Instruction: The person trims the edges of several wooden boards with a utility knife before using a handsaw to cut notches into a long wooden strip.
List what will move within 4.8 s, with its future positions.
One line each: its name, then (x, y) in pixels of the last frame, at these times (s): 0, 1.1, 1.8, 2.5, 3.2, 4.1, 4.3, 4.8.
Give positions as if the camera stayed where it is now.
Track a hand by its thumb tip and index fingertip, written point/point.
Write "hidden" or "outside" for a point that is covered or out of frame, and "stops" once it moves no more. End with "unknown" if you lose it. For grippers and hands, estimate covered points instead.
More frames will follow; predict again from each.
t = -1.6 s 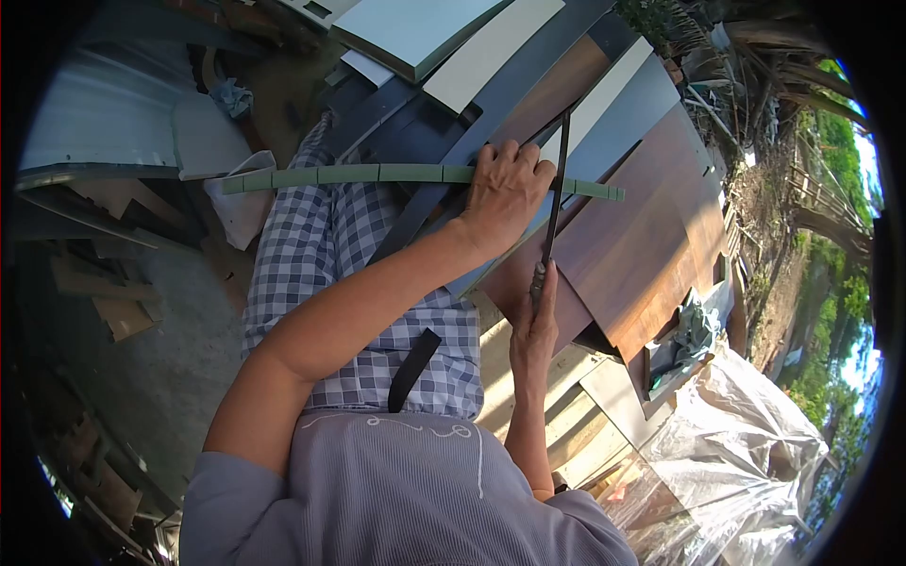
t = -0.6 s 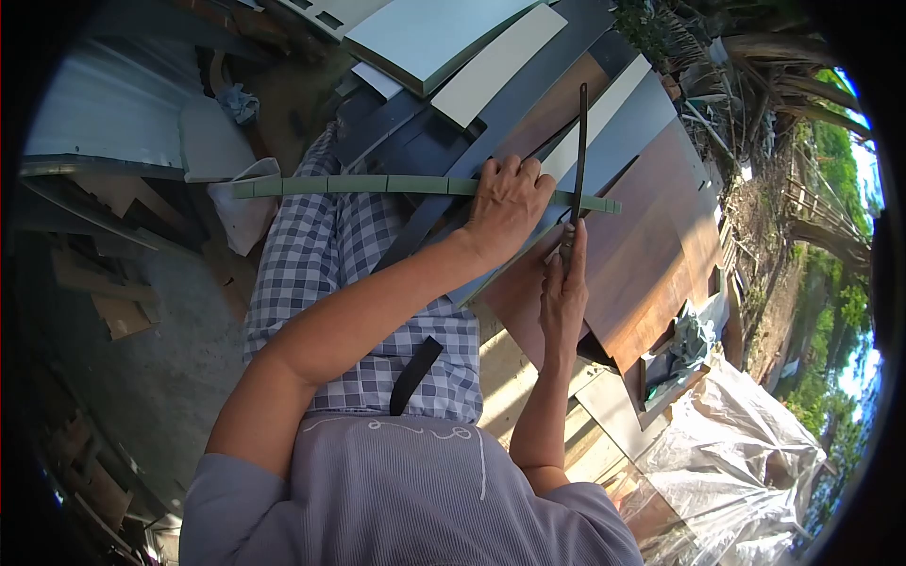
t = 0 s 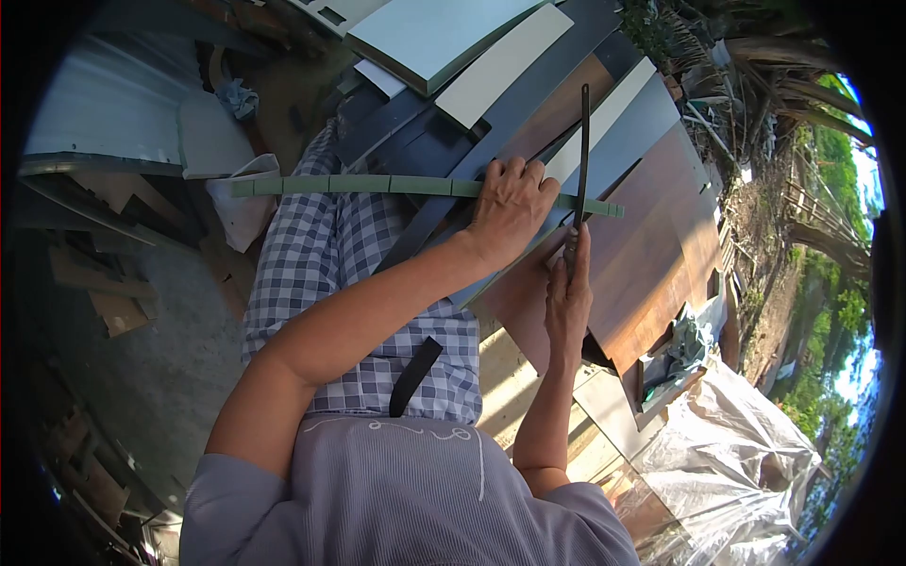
long green notched wooden strip: (428, 185) (432, 187) (418, 151) (487, 85) (483, 87) (473, 77) stops
left hand: (537, 198)/(542, 191) (426, 189)/(426, 146) (406, 163)/(411, 137) (573, 169)/(577, 150) (566, 172)/(563, 155) (568, 172)/(561, 154) (566, 169)/(559, 152) (567, 177)/(559, 154)
right hand: (562, 259)/(587, 225) (559, 266)/(587, 234) (542, 259)/(576, 226) (552, 227)/(585, 194) (553, 225)/(591, 199) (527, 254)/(566, 221) (545, 224)/(582, 191) (539, 233)/(576, 197)

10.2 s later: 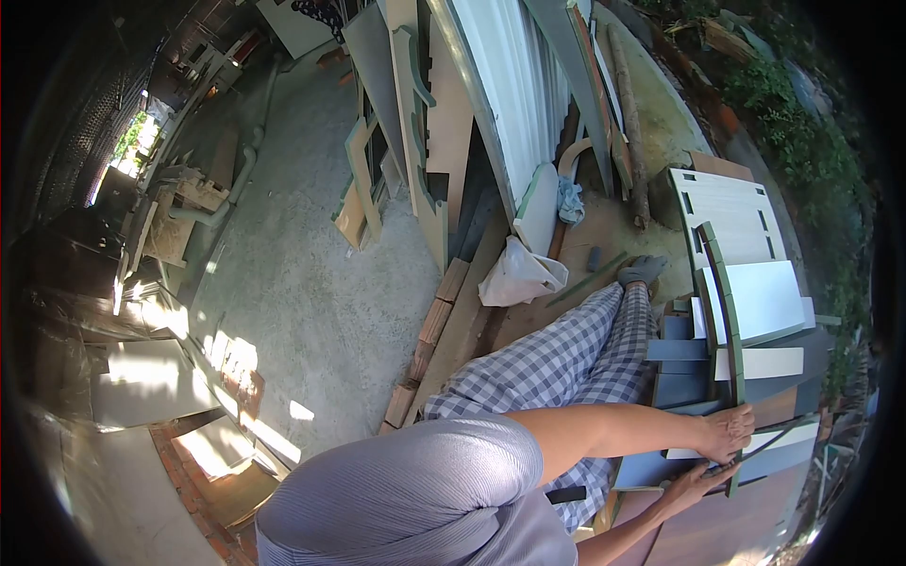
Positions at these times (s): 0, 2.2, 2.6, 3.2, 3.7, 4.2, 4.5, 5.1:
right hand: (713, 463)/(742, 462) (713, 463)/(740, 463) (713, 463)/(740, 464) (713, 464)/(742, 463) (712, 464)/(741, 462) (713, 467)/(743, 461) (713, 472)/(742, 463) (682, 486)/(712, 478)

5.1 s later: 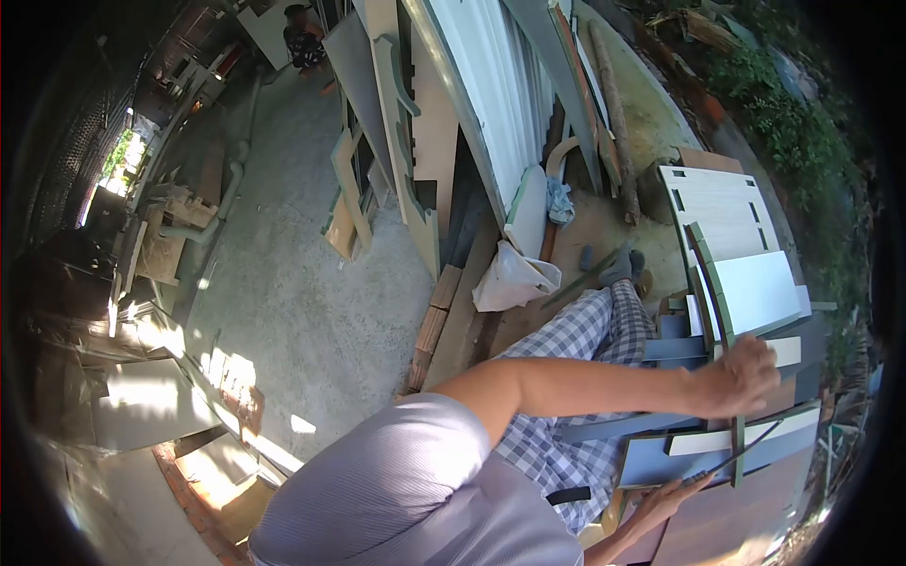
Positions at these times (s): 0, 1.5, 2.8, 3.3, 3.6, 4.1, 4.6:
narrow handsaw with wrapped handle: (731, 460) (731, 461) (733, 457) (741, 452) (719, 467) (724, 463) (744, 448)
left hand: (748, 402)/(762, 378) (278, 60)/(264, 49) (738, 433)/(751, 424) (734, 438)/(743, 428) stops
right hand: (686, 481)/(715, 471) (686, 484)/(714, 476) (685, 479)/(718, 474) (698, 472)/(729, 465) (667, 489)/(699, 484) (674, 484)/(704, 480) (699, 471)/(730, 464)

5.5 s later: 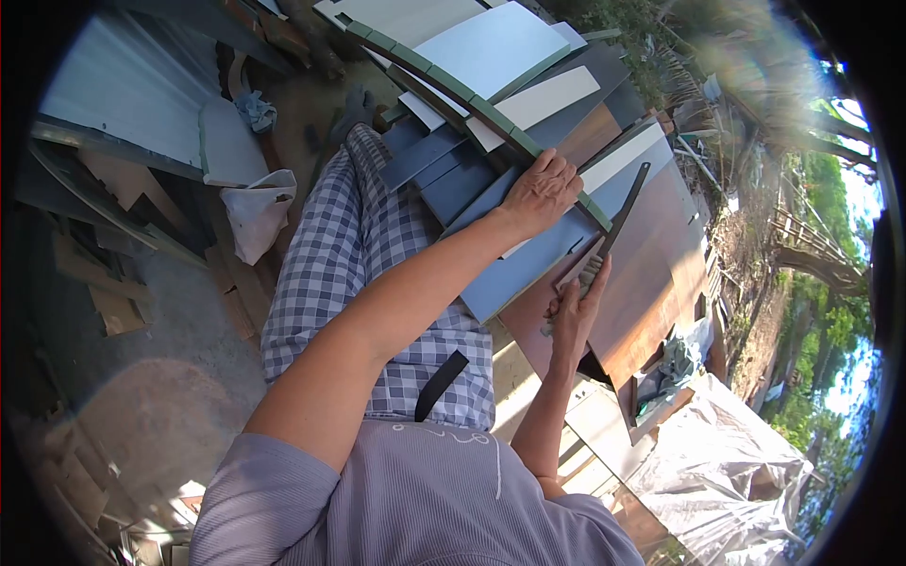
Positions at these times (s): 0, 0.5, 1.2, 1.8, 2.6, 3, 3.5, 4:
narrow handsaw with wrapped handle: (614, 231) (602, 246) (605, 238) (608, 230) (609, 250) (606, 248) (608, 249) (602, 240)
right hand: (577, 280)/(611, 257) (564, 303)/(595, 278) (564, 288)/(595, 265) (572, 275)/(602, 253) (568, 303)/(600, 280) (568, 298)/(599, 275) (566, 301)/(598, 279) (562, 291)/(595, 269)

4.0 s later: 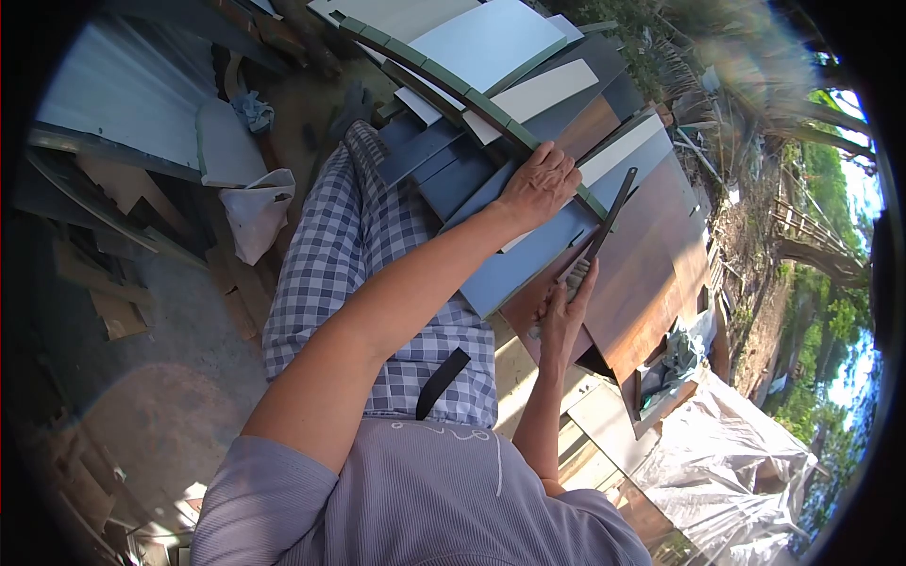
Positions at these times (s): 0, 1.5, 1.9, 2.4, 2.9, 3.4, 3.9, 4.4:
long green notched wooden strip: (495, 115) hidden (495, 114) (495, 115) (496, 126) (508, 141) stops
narrow handsaw with wrapped handle: (603, 232) (587, 207) (591, 198) (591, 199) (596, 195) (612, 213) (601, 217) (596, 217)
right hand: (563, 285)/(596, 262) (549, 261)/(582, 235) (554, 245)/(587, 218) (553, 248)/(586, 221) (563, 246)/(594, 218) (583, 259)/(611, 231) (570, 270)/(599, 243) (566, 271)/(595, 242)

